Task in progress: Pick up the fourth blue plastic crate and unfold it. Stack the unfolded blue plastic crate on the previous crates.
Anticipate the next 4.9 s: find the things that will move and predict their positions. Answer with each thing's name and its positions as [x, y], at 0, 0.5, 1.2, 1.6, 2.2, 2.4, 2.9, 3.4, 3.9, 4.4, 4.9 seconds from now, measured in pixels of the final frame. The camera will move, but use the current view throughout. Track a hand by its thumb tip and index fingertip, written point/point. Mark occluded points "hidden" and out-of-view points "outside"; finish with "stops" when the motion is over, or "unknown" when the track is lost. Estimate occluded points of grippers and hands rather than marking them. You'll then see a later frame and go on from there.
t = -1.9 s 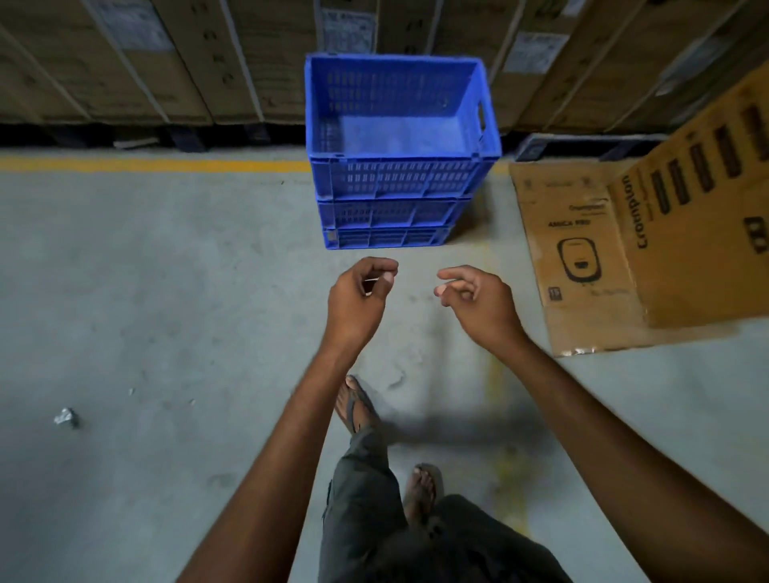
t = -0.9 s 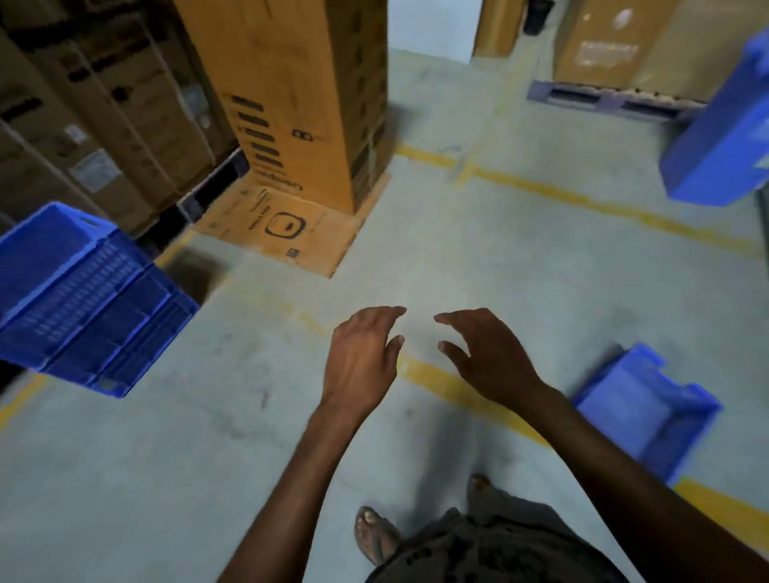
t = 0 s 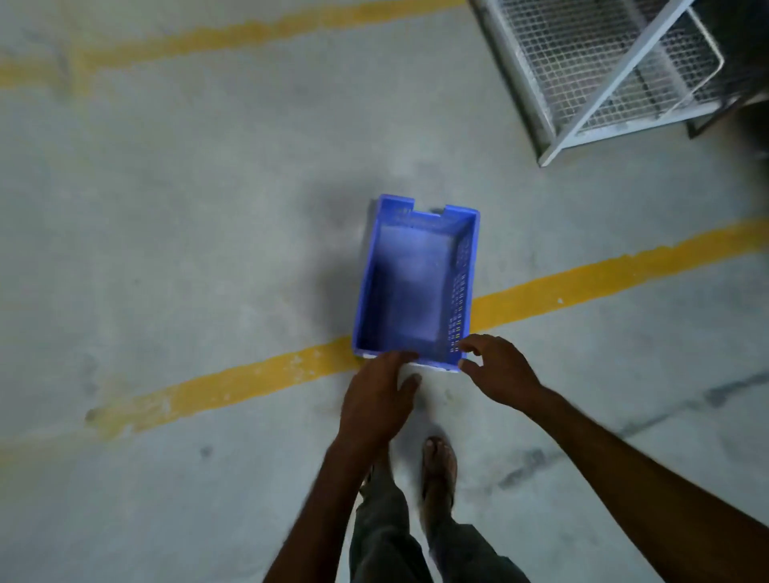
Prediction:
blue plastic crate: [416, 284] [417, 279] [388, 272] [200, 429] outside hidden hidden hidden hidden hidden hidden
left hand: [418, 372]/[417, 352] [463, 347]/[461, 330] [368, 322]/[356, 309] outside unknown
right hand: [461, 360]/[461, 344] [458, 322]/[465, 319] [427, 284]/[425, 232] [352, 376]/[280, 194] unknown

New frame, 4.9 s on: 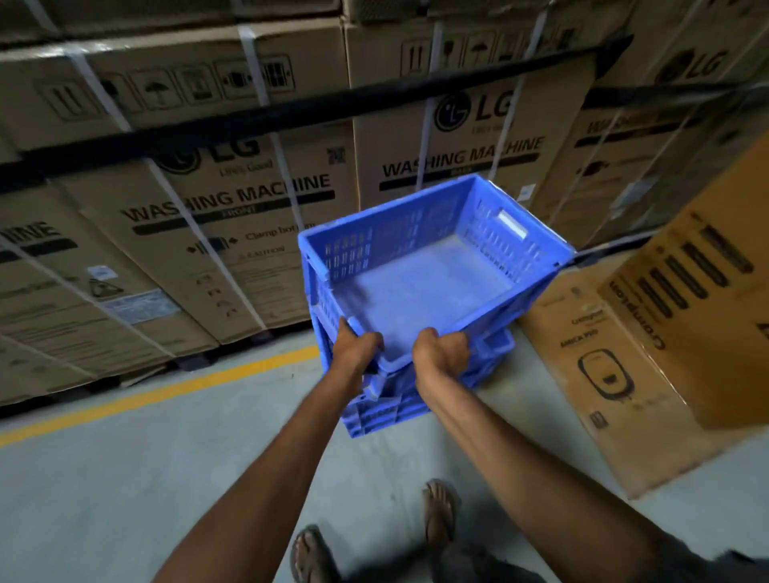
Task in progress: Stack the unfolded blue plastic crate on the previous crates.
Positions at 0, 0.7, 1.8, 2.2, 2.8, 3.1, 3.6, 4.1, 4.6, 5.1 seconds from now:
blue plastic crate: [427, 282] [392, 309] [365, 340] [340, 342] [336, 338] [303, 351] stops
left hand: [382, 345]/[365, 322] [327, 361]/[321, 337] [332, 409]/[327, 397] [332, 406]/[331, 398] [331, 406]/[330, 392] [318, 378]/[322, 379] [314, 348]/[318, 356] [318, 339]/[314, 344] [316, 343]/[314, 344] [320, 360]/[317, 353]
right hand: [433, 333]/[448, 342] [366, 357]/[386, 369] [321, 397]/[340, 377] [315, 394]/[337, 385] [320, 396]/[342, 384] [294, 399]/[299, 382] [316, 376]/[308, 380] [325, 371]/[318, 368] [330, 374]/[333, 371] [328, 392]/[331, 401]

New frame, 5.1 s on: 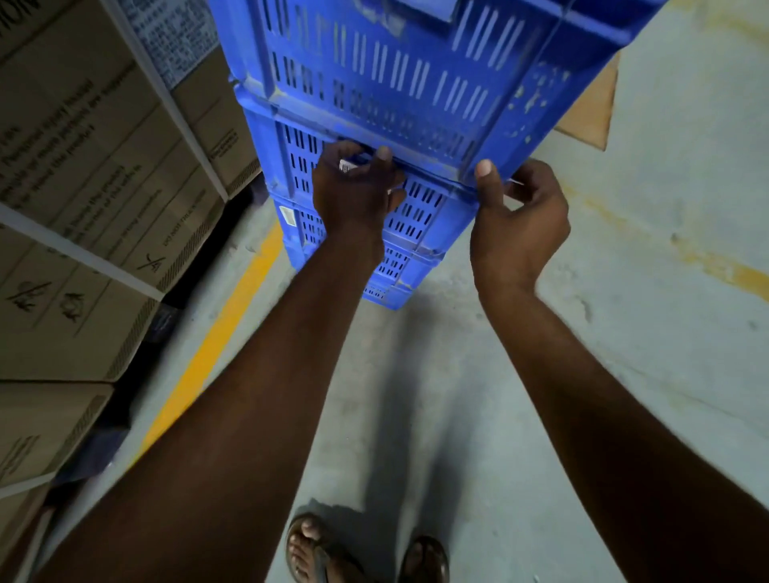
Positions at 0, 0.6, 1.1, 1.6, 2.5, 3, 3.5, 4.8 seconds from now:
left hand: [389, 160]/[369, 157] [392, 167]/[368, 153] [361, 242]/[355, 235] [375, 240]/[369, 247] [365, 275]/[367, 286] [360, 284]/[363, 280] [430, 243]/[436, 233] [491, 198]/[475, 185]
right hand: [495, 164]/[501, 181] [510, 174]/[513, 194] [443, 271]/[440, 270] [437, 248]/[447, 261] [412, 282]/[417, 288] [411, 287]/[416, 285] [485, 233]/[479, 215] [519, 128]/[515, 128]

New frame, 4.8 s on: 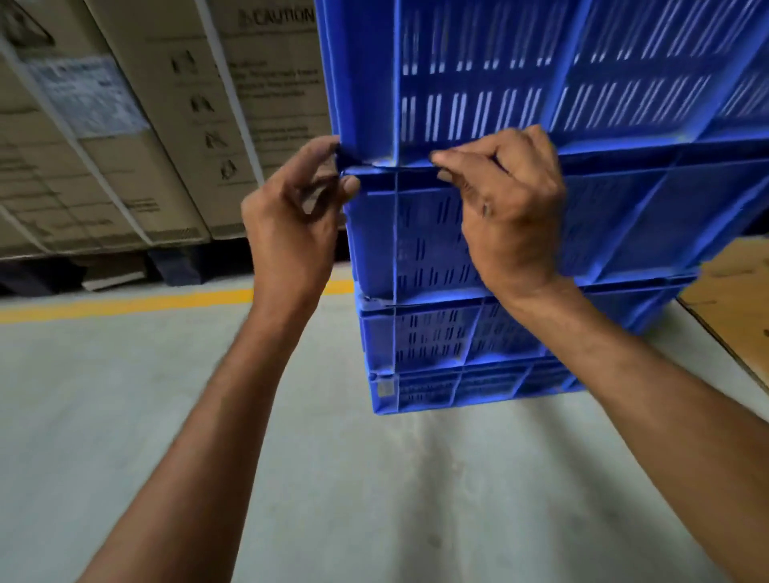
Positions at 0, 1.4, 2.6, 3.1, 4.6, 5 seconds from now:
left hand: [351, 179]/[340, 148] [369, 321]/[354, 299] [373, 371]/[371, 365] [375, 371]/[374, 372] [549, 373]/[561, 349] [532, 365]/[551, 356]
right hand: [459, 154]/[451, 149] [445, 313]/[433, 299] [442, 368]/[443, 365] [507, 358]/[508, 352] [609, 354]/[627, 337] [615, 353]/[617, 337]

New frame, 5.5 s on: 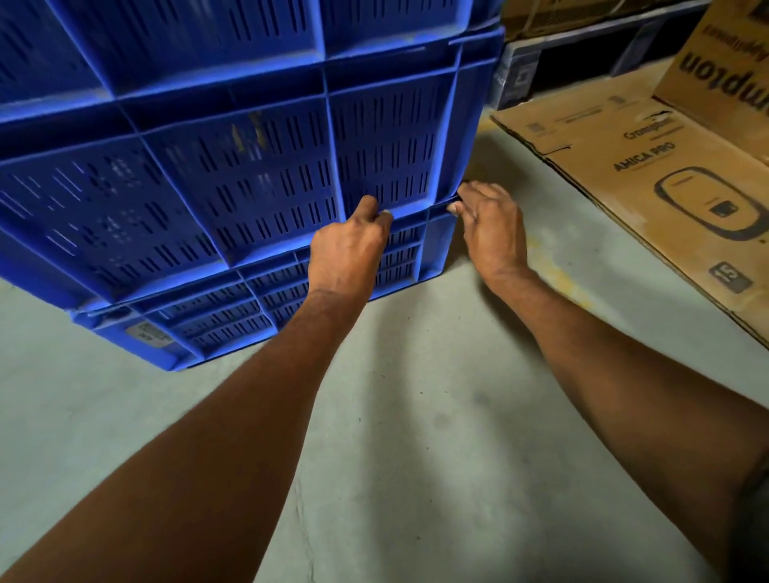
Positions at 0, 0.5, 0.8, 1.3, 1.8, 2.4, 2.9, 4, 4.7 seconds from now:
left hand: [352, 253]/[372, 221] [377, 87]/[379, 57] [339, 79]/[348, 38] [340, 79]/[357, 53] outside outside unknown
right hand: [457, 206]/[457, 198] [491, 50]/[500, 1] [488, 40]/[482, 15] [490, 39]/[478, 24] outside outside unknown

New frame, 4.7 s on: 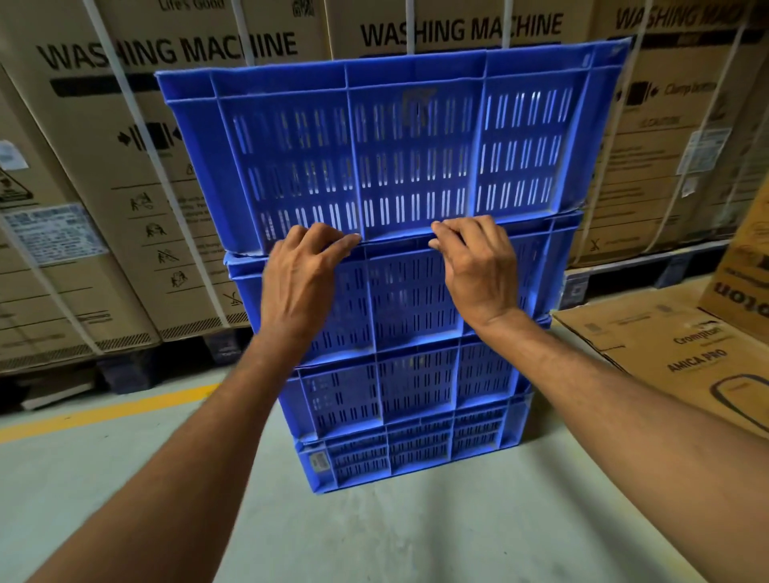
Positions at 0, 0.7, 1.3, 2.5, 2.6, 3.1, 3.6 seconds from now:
left hand: [328, 248]/[342, 233] [324, 242]/[318, 232] [187, 58]/[209, 89] [209, 128]/[233, 131] [218, 112]/[234, 117] [263, 73]/[235, 121] [265, 58]/[250, 104]
right hand: [440, 231]/[443, 226] [417, 231]/[417, 213] [263, 70]/[306, 97] [281, 210]/[289, 199] [272, 168]/[292, 184] [366, 82]/[396, 111] [365, 69]/[395, 97]

